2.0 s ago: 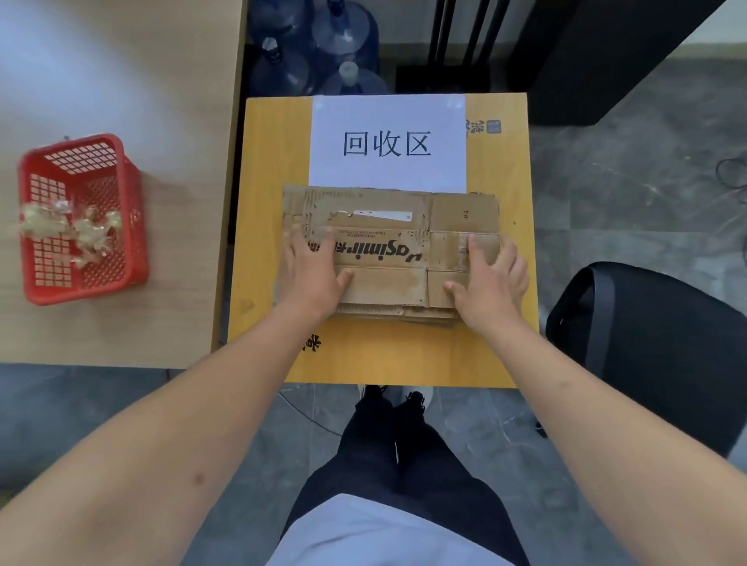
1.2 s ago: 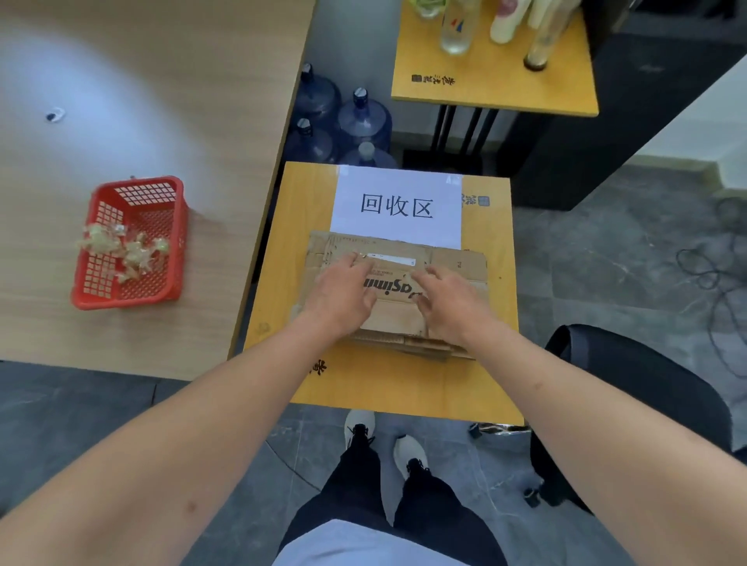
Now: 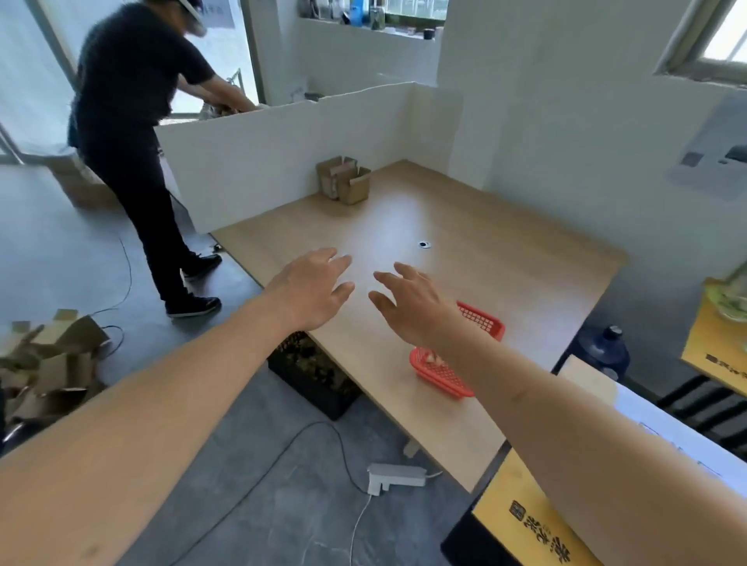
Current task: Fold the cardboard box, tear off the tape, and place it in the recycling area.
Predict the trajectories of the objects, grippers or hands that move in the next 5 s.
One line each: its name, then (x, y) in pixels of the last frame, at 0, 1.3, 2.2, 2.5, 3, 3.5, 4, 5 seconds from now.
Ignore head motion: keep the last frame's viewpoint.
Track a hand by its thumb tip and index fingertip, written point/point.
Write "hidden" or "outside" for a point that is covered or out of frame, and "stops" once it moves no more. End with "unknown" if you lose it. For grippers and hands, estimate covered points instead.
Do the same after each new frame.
small open cardboard box with label marked 3: (354, 187) (354, 187) (356, 187) (354, 193) (356, 198) (350, 213) (356, 218) (365, 260)
larger open cardboard box with white labels and red-printed tape: (334, 177) (334, 177) (334, 177) (335, 180) (330, 185) (329, 196) stops
left hand: (352, 280)/(348, 251) (283, 177)/(289, 176) (322, 187)/(327, 185) (319, 189)/(322, 189) (317, 188)/(320, 187) (323, 200)/(323, 199) (327, 199)/(332, 183) (343, 237)/(357, 231)
right hand: (374, 290)/(377, 270) (291, 180)/(302, 182) (340, 190)/(347, 188) (341, 198)/(345, 196) (340, 203)/(342, 201) (334, 217)/(333, 216) (342, 223)/(340, 220) (347, 262)/(345, 263)

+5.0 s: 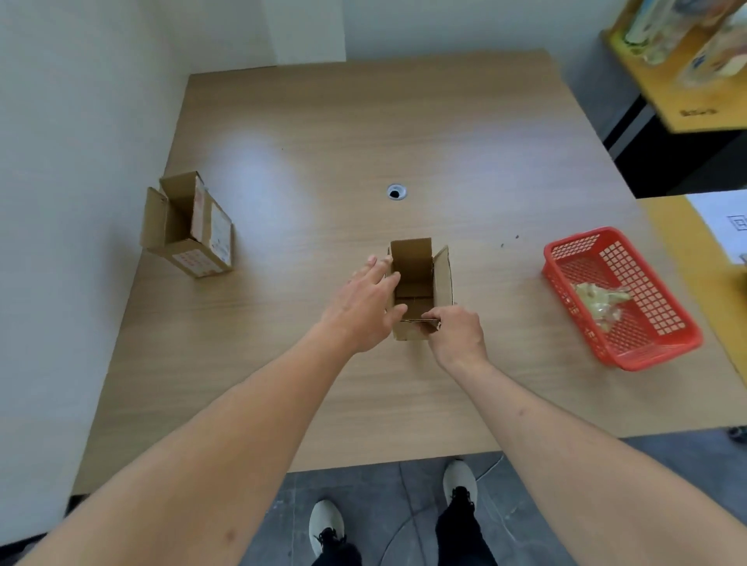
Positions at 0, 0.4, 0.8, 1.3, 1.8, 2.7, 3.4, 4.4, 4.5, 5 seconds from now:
small open cardboard box with label marked 3: (419, 291) (519, 297) (525, 292) (502, 315) (492, 359) (483, 361) (467, 344) (475, 344) stops
left hand: (404, 302)/(395, 268) (495, 324)/(469, 283) (503, 338)/(457, 282) (461, 287)/(451, 260) (471, 352)/(472, 324) (490, 351)/(475, 323) (471, 345)/(480, 320) (483, 339)/(480, 318) stops
right hand: (424, 324)/(417, 326) (501, 339)/(499, 320) (496, 344)/(500, 290) (490, 328)/(484, 287) (488, 339)/(482, 343) (495, 356)/(495, 353) (505, 346)/(488, 343) (498, 334)/(501, 342) (501, 332)/(506, 339) (493, 328)/(488, 315)

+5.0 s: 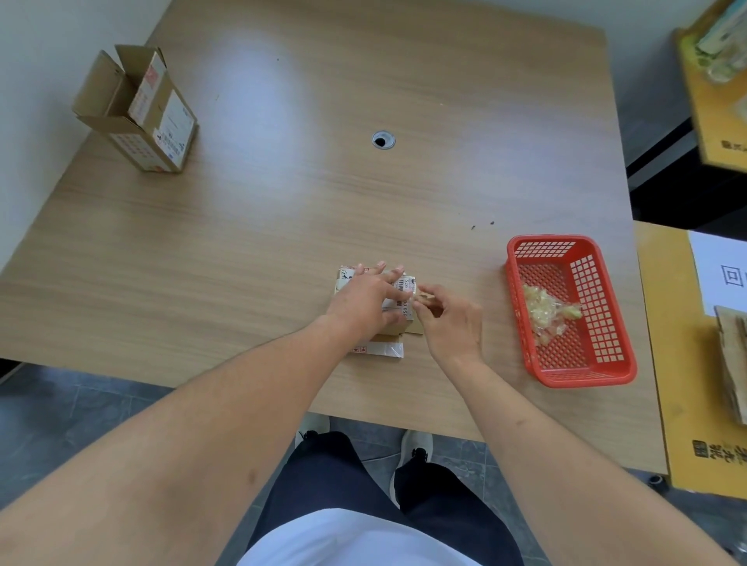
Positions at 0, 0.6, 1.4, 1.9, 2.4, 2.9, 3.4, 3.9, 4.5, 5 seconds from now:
small open cardboard box with label marked 3: (379, 308) (379, 309) (379, 306) (382, 305) (379, 306) (379, 303) (378, 302) (380, 303) (381, 301) (382, 288)
left hand: (405, 312)/(410, 289) (404, 315)/(409, 289) (401, 311)/(406, 269) (402, 312)/(407, 269) (400, 311)/(408, 269) (400, 311)/(408, 267) (399, 312)/(407, 272) (397, 312)/(407, 272) (394, 312)/(407, 275) (375, 296)/(411, 273)
right hand: (416, 301)/(417, 288) (414, 310)/(416, 300) (424, 307)/(422, 306) (426, 286)/(426, 281) (414, 304)/(412, 294) (417, 289)/(419, 294) (436, 288)/(434, 290) (414, 277)/(414, 276) (416, 290)/(416, 281) (422, 280)/(429, 277)

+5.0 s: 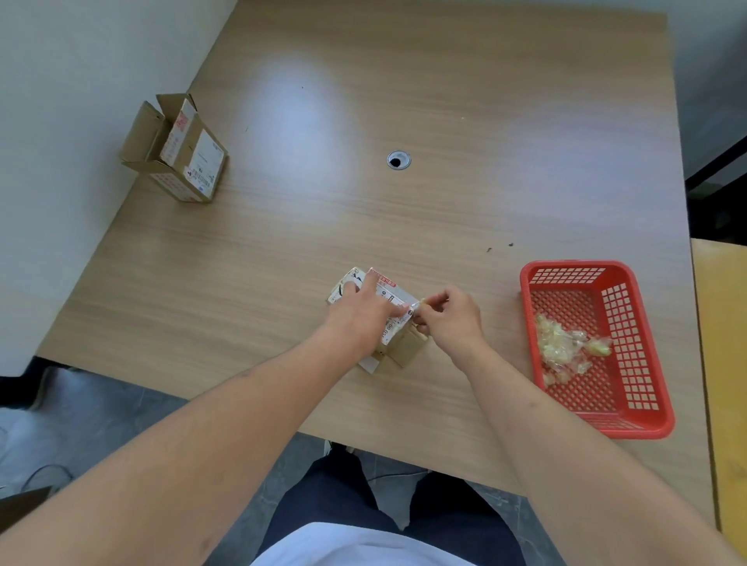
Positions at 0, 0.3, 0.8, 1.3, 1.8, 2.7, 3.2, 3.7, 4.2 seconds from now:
small open cardboard box with label marked 3: (377, 317) (376, 311) (376, 314) (374, 312) (369, 309) (368, 310) (369, 308) (383, 317) (448, 342)
left hand: (370, 326)/(408, 302) (355, 326)/(396, 315) (393, 328)/(385, 285) (383, 328)/(383, 278) (380, 329)/(382, 277) (380, 327)/(385, 277) (380, 327)/(384, 277) (400, 330)/(398, 281) (475, 358)/(465, 306)
right hand: (421, 310)/(428, 307) (419, 313)/(413, 315) (402, 327)/(407, 314) (407, 327)/(404, 326) (399, 331)/(398, 324) (407, 329)/(403, 322) (389, 333)/(396, 321) (433, 320)/(433, 308) (555, 325)/(560, 331)

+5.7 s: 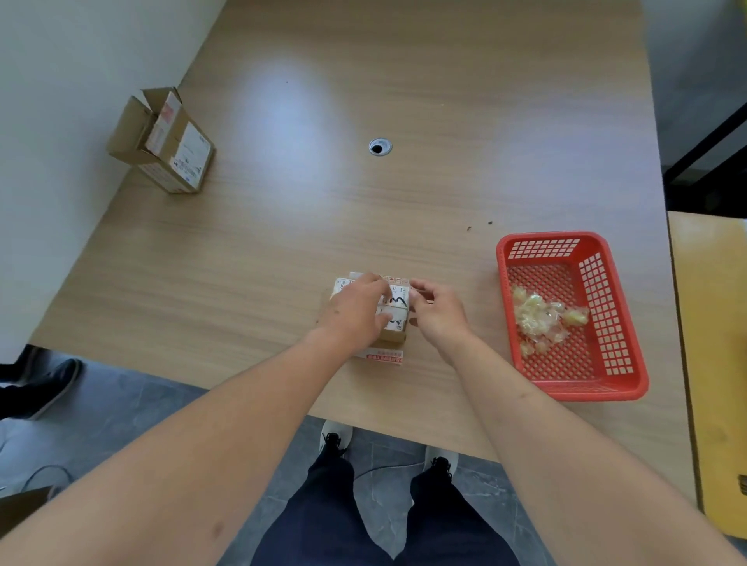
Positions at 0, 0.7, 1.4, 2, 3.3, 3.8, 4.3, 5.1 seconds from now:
small open cardboard box with label marked 3: (375, 315) (370, 308) (369, 307) (366, 310) (367, 309) (366, 306) (361, 302) (358, 298)
left hand: (387, 311)/(390, 293) (381, 312)/(392, 287) (382, 309)/(393, 284) (382, 310)/(394, 286) (379, 312)/(394, 283) (372, 311)/(392, 289) (369, 299)/(372, 280) (371, 296)/(380, 277)
right hand: (411, 293)/(404, 285) (408, 302)/(408, 301) (404, 314)/(403, 322) (397, 326)/(402, 316) (411, 304)/(391, 312) (411, 312)/(398, 291) (394, 296)/(392, 306) (405, 299)/(400, 303)

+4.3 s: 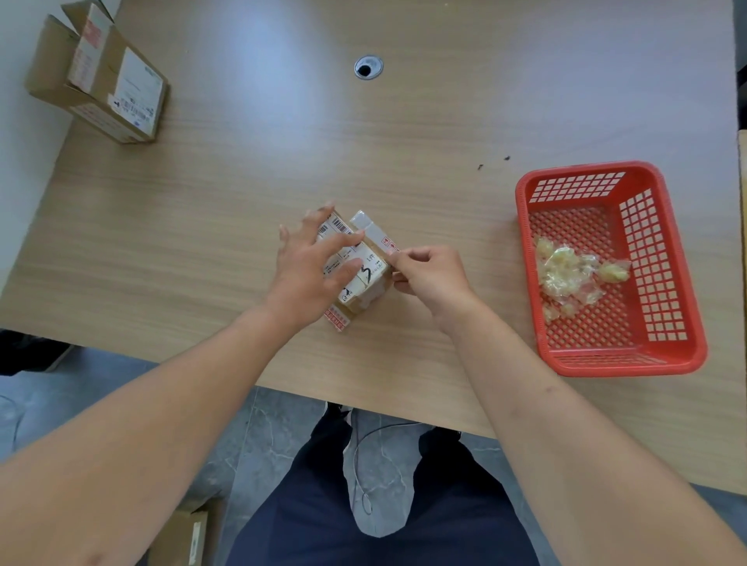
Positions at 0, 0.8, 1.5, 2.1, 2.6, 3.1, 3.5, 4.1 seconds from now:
small open cardboard box with label marked 3: (348, 265) (343, 261) (334, 268) (311, 267) (314, 265) (317, 269) (315, 273) (320, 274)
left hand: (356, 261)/(360, 237) (359, 257)/(369, 234) (352, 262)/(358, 227) (328, 280)/(347, 251) (338, 276)/(351, 244) (341, 278)/(352, 242) (341, 281)/(350, 242) (347, 281)/(352, 242)
right hand: (387, 256)/(385, 268) (400, 259)/(395, 265) (380, 264)/(371, 265) (374, 265)/(363, 265) (372, 267)/(367, 269) (373, 273)/(392, 257) (359, 269)/(363, 278) (377, 293)/(372, 299)

